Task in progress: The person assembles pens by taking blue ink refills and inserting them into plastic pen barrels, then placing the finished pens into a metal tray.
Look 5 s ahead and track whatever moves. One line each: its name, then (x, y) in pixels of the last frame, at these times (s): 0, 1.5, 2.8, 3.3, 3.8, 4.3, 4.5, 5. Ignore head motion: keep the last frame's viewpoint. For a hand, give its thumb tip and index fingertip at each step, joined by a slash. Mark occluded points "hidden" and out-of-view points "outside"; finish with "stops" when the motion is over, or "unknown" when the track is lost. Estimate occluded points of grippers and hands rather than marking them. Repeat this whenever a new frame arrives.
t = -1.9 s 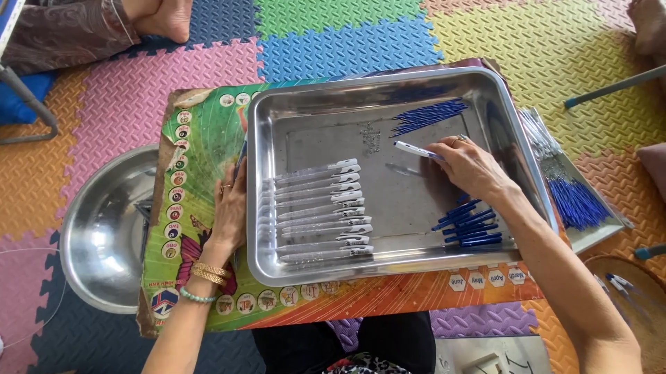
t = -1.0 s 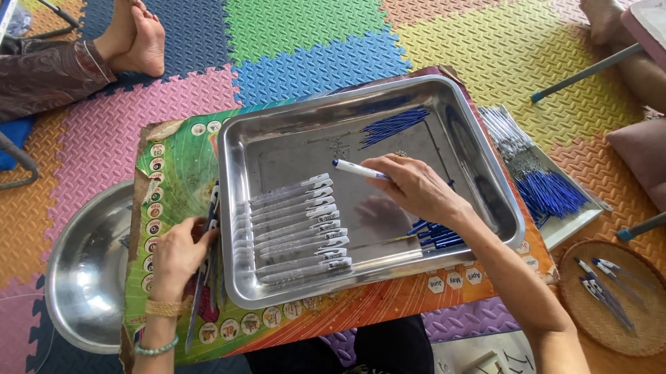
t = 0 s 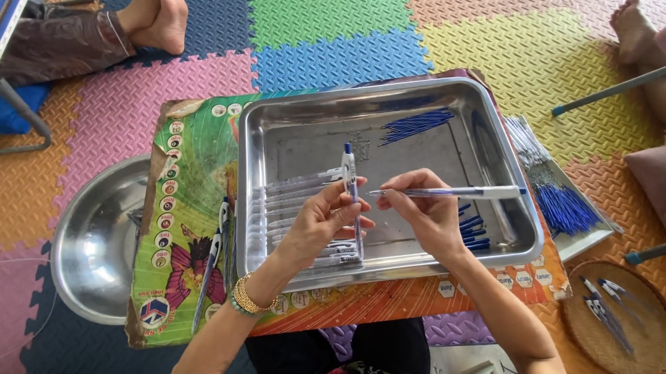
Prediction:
white and clear pen with blue button: (450, 192) (457, 243) (471, 165) (497, 92) (467, 111) (405, 149) (416, 147) (416, 140)
clear pen barrel with white clip: (354, 199) (351, 223) (344, 251) (333, 158) (318, 146) (313, 170) stops
clear pen barrel with white clip: (228, 247) (228, 247) (228, 247) hidden hidden hidden hidden (232, 224)
blue pen plunger: (348, 149) (363, 171) hidden hidden hidden hidden hidden hidden
thin blue ink refill: hidden hidden (403, 193) (436, 129) (425, 141) hidden hidden hidden
left hand: (359, 206)/(364, 178) (359, 225)/(359, 197) (352, 253)/(374, 214) (339, 157)/(351, 156) (325, 149)/(335, 143) (310, 169)/(320, 161) (257, 169)/(263, 146) (243, 235)/(233, 210)
right hand: (384, 196)/(387, 187) (380, 213)/(383, 222) (451, 185)/(441, 171) (474, 108)/(465, 114) (451, 121)/(448, 121) (417, 157)/(413, 146) (425, 157)/(421, 145) (428, 151)/(423, 145)

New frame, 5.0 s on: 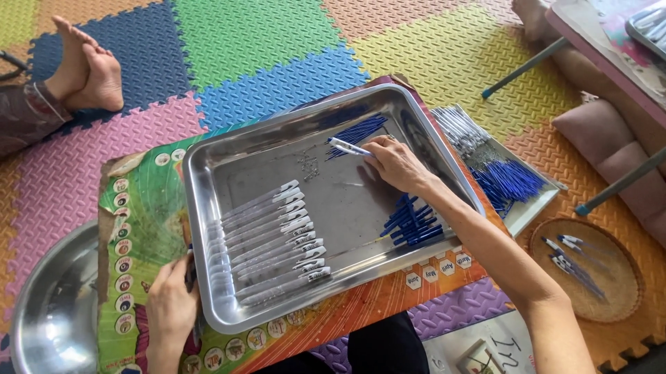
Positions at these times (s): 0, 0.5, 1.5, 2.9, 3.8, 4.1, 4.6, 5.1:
white and clear pen with blue button: (354, 149) (354, 149) (314, 222) (373, 216) (358, 281) (382, 196) (379, 135) (404, 173)
clear pen barrel with white clip: (190, 270) (187, 295) (286, 228) (292, 253) (294, 254) (291, 261) (301, 303) (281, 253)
blue pen plunger: hidden hidden (283, 176) (293, 203) (293, 203) (302, 207) (345, 193) hidden
left hand: (204, 278)/(189, 255) (190, 267)/(185, 258) (299, 226)/(292, 200) (310, 249)/(310, 224) (308, 244)/(308, 225) (307, 253)/(310, 231) (318, 297)/(329, 245) (294, 253)/(308, 222)
right hand: (366, 156)/(361, 151) (365, 158)/(360, 153) (305, 238)/(315, 260) (310, 238)/(312, 230) (308, 251)/(308, 254) (325, 216)/(323, 228) (358, 160)/(354, 180) (406, 188)/(418, 195)

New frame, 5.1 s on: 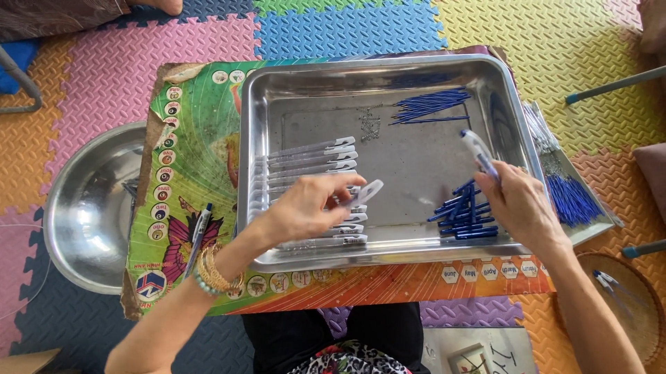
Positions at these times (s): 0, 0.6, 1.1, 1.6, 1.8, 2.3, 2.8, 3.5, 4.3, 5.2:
white and clear pen with blue button: (483, 161) (430, 116) (454, 104) (385, 190) (411, 201) (444, 195) (402, 179) (362, 193) (346, 174) (444, 178)
clear pen barrel with white clip: (338, 210) (336, 125) (325, 152) (317, 202) stops
clear pen barrel with white clip: (196, 252) (196, 252) (196, 252) (196, 252) (196, 252) (195, 251) (199, 214) (304, 175) (339, 189) (351, 205)
blue pen plunger: hidden hidden hidden hidden hidden hidden (165, 163) (282, 117) (326, 128) (362, 147)
thin blue ink refill: hidden (393, 143) (426, 124) hidden hidden hidden hidden hidden hidden hidden
left hand: (346, 213)/(366, 185) (349, 134)/(355, 136) (328, 156)/(338, 156) (336, 216)/(338, 201) (327, 210)/(329, 193) (223, 218)/(208, 188) (175, 177)/(174, 149) (279, 125)/(280, 110) (324, 139)/(323, 122) (358, 202)/(359, 175)
right hand: (480, 178)/(488, 188) (411, 144)/(403, 146) (443, 123)/(442, 123) (400, 189)/(394, 188) (426, 202)/(426, 200) (455, 205)/(442, 190) (402, 194)/(403, 194) (377, 205)/(380, 202) (342, 205)/(333, 210) (383, 190)/(386, 182)

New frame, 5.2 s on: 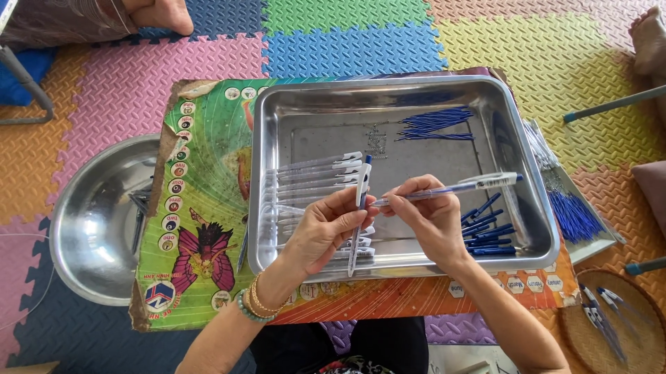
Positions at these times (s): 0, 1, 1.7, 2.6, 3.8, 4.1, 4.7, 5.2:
white and clear pen with blue button: (447, 190) (446, 213) (431, 188) (517, 172) (516, 89) (500, 97) (420, 203) (443, 209)
clear pen barrel with white clip: (359, 215) (358, 228) (360, 235) (349, 270) (356, 137) (356, 134) (321, 166) (323, 167)
blue pen plunger: (368, 160) (360, 176) (387, 189) (477, 199) hidden hidden hidden hidden
thin blue ink refill: hidden hidden hidden (402, 197) (440, 125) (442, 125) hidden hidden
left hand: (364, 213)/(366, 187) (367, 226)/(366, 204) (369, 236)/(378, 213) (363, 268)/(383, 217) (366, 148)/(372, 143) (374, 139)/(372, 133) (330, 180)/(332, 171) (221, 177)/(209, 154)
right hand: (389, 201)/(392, 194) (375, 214)/(377, 209) (401, 192)/(384, 180) (491, 175)/(481, 189) (487, 104)/(484, 102) (482, 113)/(479, 110) (441, 208)/(431, 203) (463, 218)/(450, 204)

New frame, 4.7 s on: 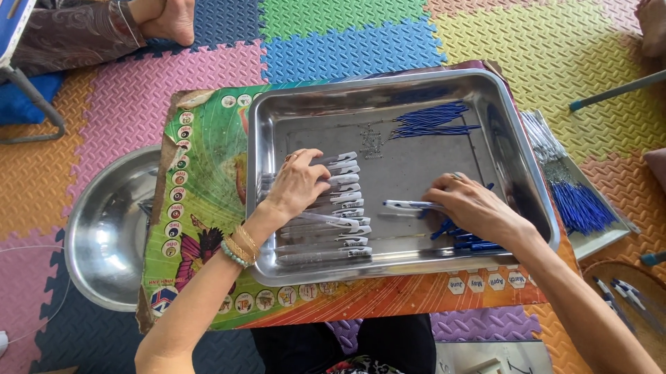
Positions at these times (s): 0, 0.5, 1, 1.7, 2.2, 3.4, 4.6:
white and clear pen with blue button: (416, 206) (441, 210) (447, 206) (526, 188) (459, 193) (455, 199) (435, 209)
clear pen barrel with white clip: (238, 254) (238, 254) (241, 230) (286, 219) (361, 218) (363, 221) (365, 227)
left hand: (326, 186)/(328, 177) (216, 189)/(203, 168) (223, 231)/(259, 195) (289, 201)/(282, 165) (365, 216)/(373, 189) (366, 220)/(377, 196) (362, 220)/(369, 196)
right hand: (438, 209)/(428, 205) (461, 219)/(448, 205) (467, 215)/(456, 201) (476, 182)/(450, 197) (386, 200)/(392, 194) (379, 204)/(382, 197) (373, 209)/(377, 207)

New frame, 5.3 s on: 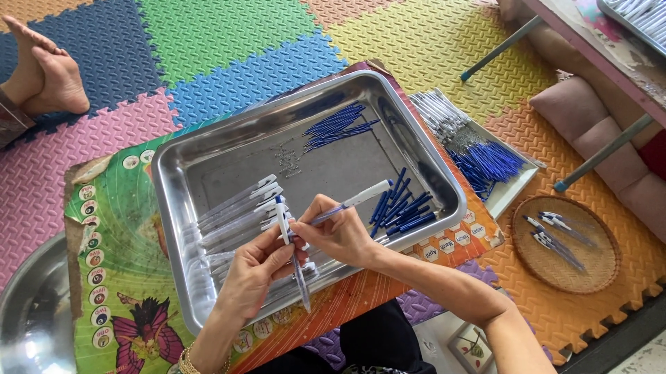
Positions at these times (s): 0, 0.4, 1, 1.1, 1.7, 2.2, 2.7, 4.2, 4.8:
white and clear pen with blue button: (343, 206) (327, 293) (334, 197) (329, 192) (404, 139) (348, 129) (359, 102) (268, 277) (361, 230)
clear pen barrel with white clip: (293, 255) (290, 256) (289, 271) (288, 279) (285, 311) (286, 257) (248, 168) hidden hidden
blue pen plunger: (279, 199) (277, 203) (294, 212) (295, 214) (391, 179) hidden hidden hidden hidden
thin blue ink refill: hidden hidden hidden hidden (315, 213) (322, 183) (330, 138) hidden hidden
left hand: (291, 249)/(296, 222) (289, 252)/(293, 225) (291, 269)/(302, 231) (291, 273)/(305, 234) (293, 300)/(308, 239) (297, 247)/(315, 198) (263, 169)/(270, 165) (204, 317)/(188, 274) (144, 265)/(122, 258)
right hand: (295, 229)/(304, 227) (292, 258)/(295, 257) (298, 216)/(285, 218) (298, 218)/(284, 222) (385, 154)/(387, 159) (333, 153)/(326, 159) (342, 116)/(339, 122) (286, 269)/(263, 266) (388, 230)/(350, 223)

